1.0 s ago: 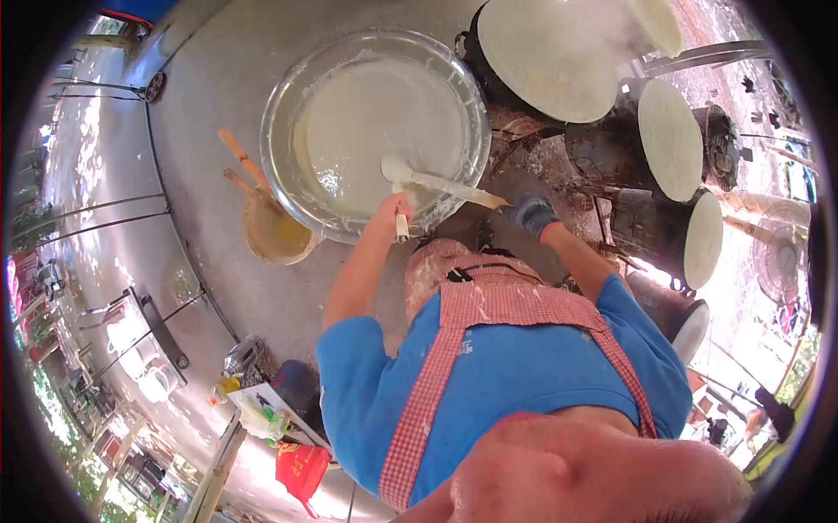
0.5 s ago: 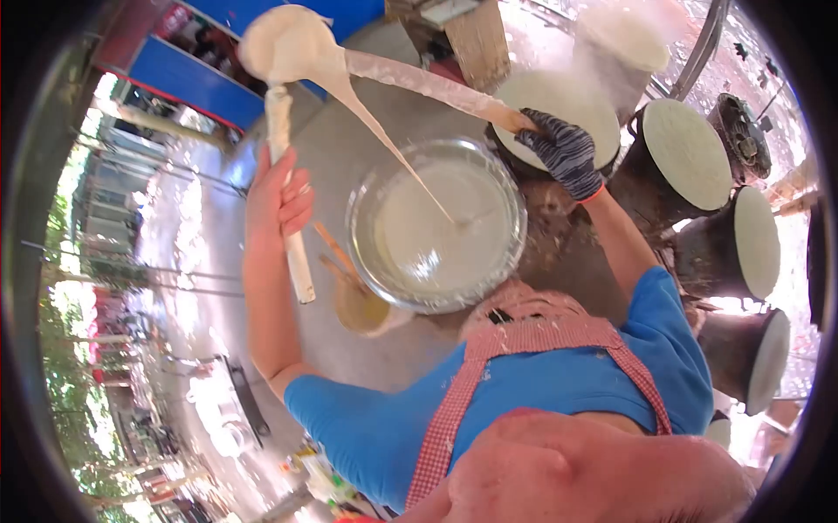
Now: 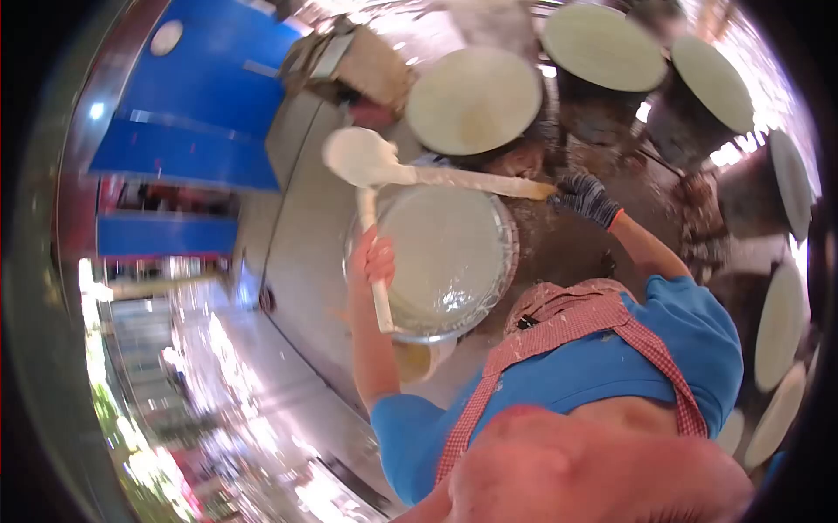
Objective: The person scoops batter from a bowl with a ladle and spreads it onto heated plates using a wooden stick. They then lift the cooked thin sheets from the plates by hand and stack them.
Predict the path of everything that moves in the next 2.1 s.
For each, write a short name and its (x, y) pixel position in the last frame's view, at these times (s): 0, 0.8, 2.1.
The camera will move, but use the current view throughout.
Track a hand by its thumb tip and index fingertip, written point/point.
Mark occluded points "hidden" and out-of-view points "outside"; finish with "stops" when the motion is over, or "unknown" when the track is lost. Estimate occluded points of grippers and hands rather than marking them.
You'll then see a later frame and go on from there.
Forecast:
long wooden-handled ladle: (445, 177) (800, 281) (801, 193)
batter-coated wooden stick: (375, 254) (783, 170) (769, 127)
left hand: (375, 232)/(378, 228) (792, 170)/(793, 168) (756, 126)/(763, 122)
right hand: (548, 206)/(556, 195) (786, 314)/(789, 317) (796, 207)/(795, 212)

